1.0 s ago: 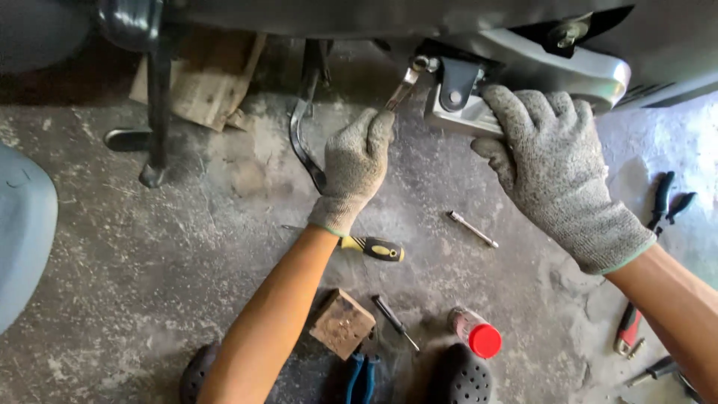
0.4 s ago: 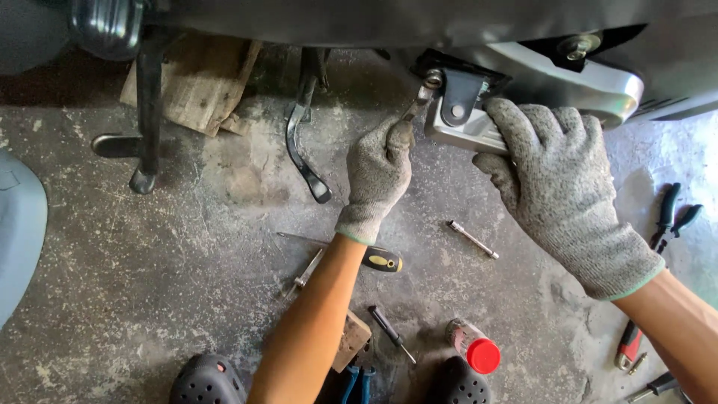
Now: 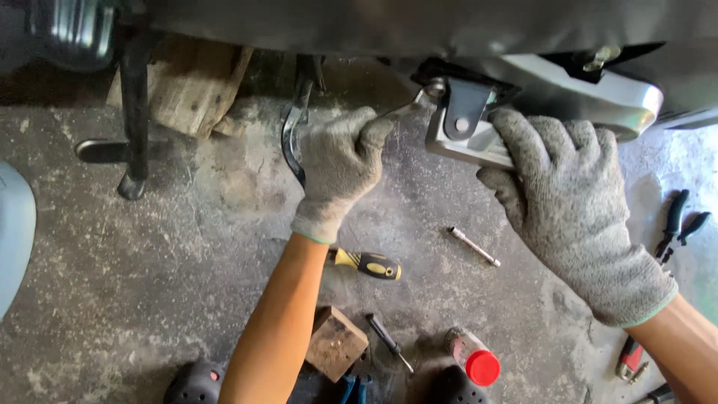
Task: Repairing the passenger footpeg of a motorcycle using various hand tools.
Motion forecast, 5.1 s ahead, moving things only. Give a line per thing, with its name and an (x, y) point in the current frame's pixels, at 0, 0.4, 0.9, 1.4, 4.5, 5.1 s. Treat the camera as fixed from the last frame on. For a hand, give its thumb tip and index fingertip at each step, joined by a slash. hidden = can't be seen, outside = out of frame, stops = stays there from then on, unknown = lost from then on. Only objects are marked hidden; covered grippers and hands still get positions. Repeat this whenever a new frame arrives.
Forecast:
metal offset ring wrench: (393, 113) (386, 114) (368, 104) hidden hidden outside
left hand: (392, 121)/(372, 142) (385, 117)/(371, 121) (363, 117)/(335, 119) (408, 151)/(398, 165) (704, 150)/outside (583, 49)/(582, 37)
right hand: (483, 173)/(504, 114) (483, 177)/(507, 114) (483, 178)/(510, 115) (535, 181)/(605, 86) (580, 74)/(594, 56) outside

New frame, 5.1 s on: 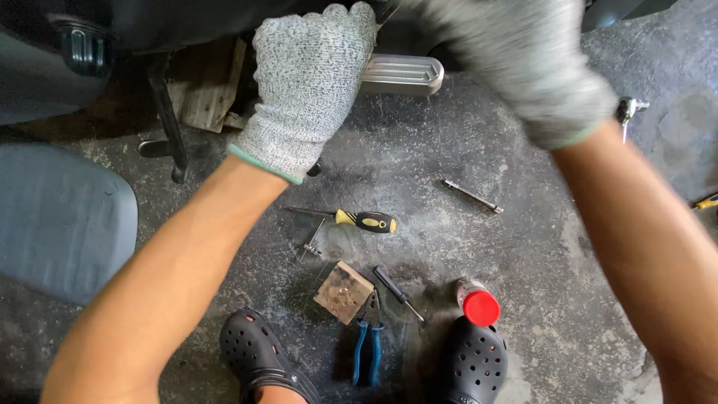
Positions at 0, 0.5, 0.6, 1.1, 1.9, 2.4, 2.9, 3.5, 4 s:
metal offset ring wrench: (389, 12) (403, 9) (405, 8) (445, 21) (429, 31) (421, 35) (411, 23) (460, 28) (529, 178)
left hand: (363, 29)/(349, 24) (370, 44)/(343, 28) (370, 44)/(344, 24) (356, 32)/(342, 29) (358, 50)/(347, 38) (340, 39)/(332, 39) (351, 38)/(342, 37) (334, 89)/(368, 59) (366, 154)/(383, 175)

